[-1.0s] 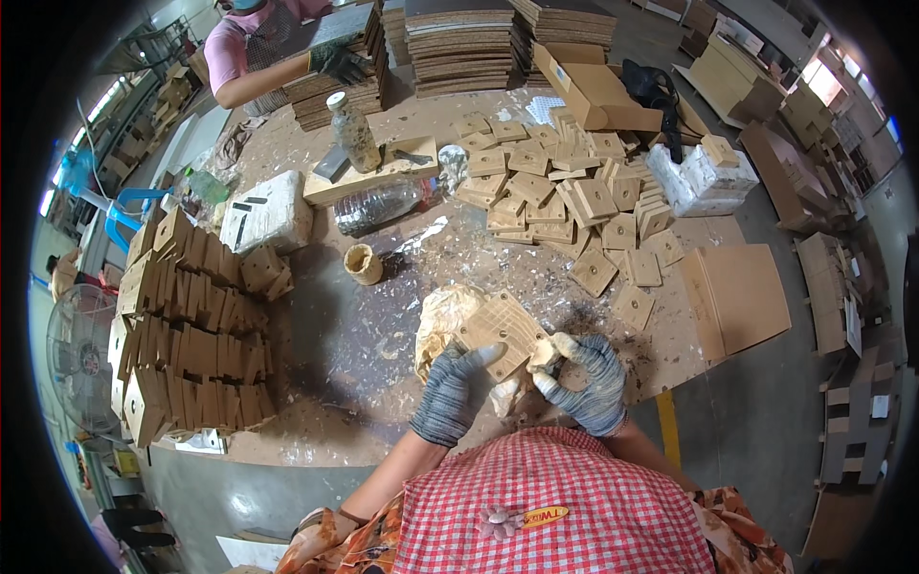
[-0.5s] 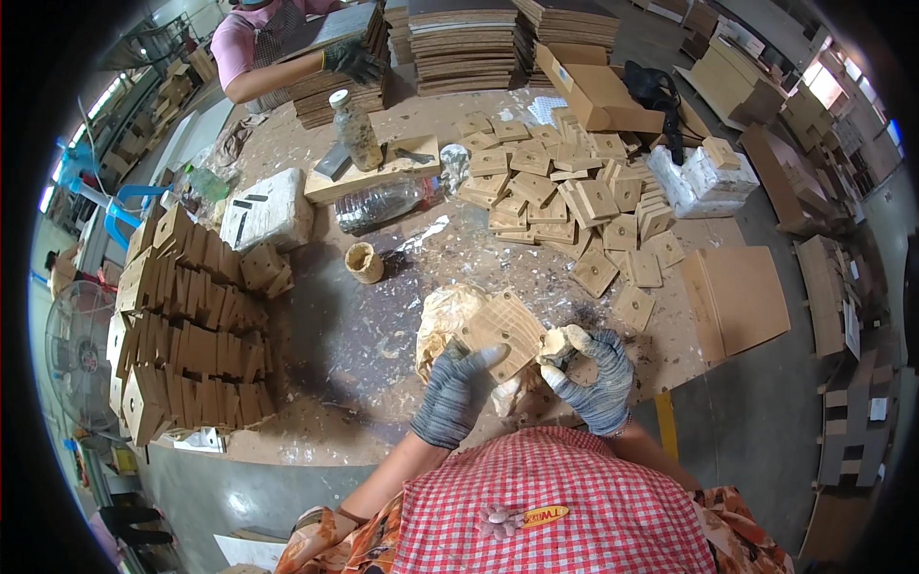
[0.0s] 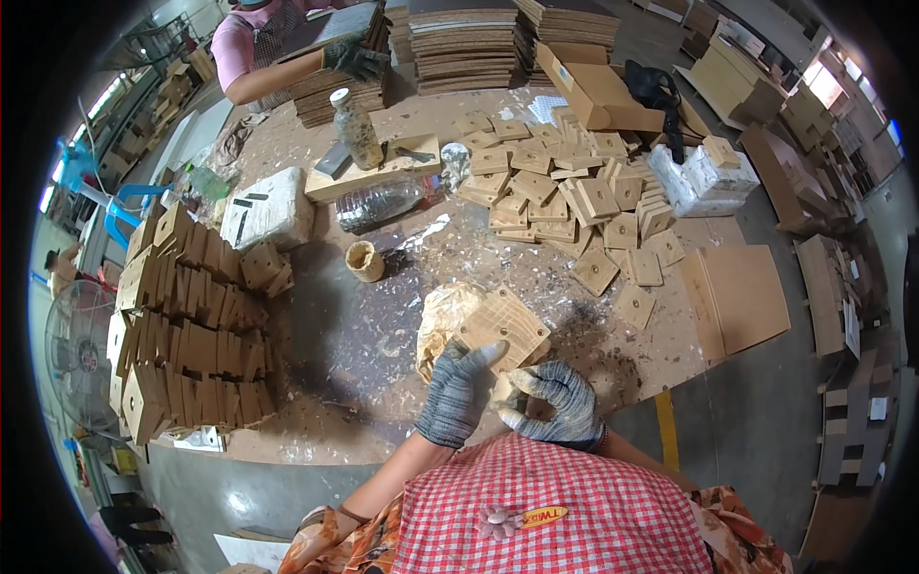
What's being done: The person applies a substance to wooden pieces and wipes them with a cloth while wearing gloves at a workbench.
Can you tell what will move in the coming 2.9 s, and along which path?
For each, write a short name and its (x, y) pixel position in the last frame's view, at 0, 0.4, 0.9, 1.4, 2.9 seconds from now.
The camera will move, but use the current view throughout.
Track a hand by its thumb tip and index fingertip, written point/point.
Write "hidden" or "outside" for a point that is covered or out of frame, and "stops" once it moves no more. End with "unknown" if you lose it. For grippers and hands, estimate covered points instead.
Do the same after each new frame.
small stack of square wooden plates with holes: (505, 330) (501, 334) (508, 354) (505, 335) (489, 340)
small stained cloth wad: (508, 390) (545, 353) (584, 321) (510, 387) (570, 342)
left hand: (498, 347)/(500, 331) (498, 351)/(496, 324) (498, 353)/(505, 341) (497, 350)/(496, 334) (483, 353)/(477, 332)
right hand: (510, 413)/(518, 377) (542, 376)/(561, 341) (574, 347)/(595, 314) (514, 409)/(524, 372) (556, 369)/(575, 330)

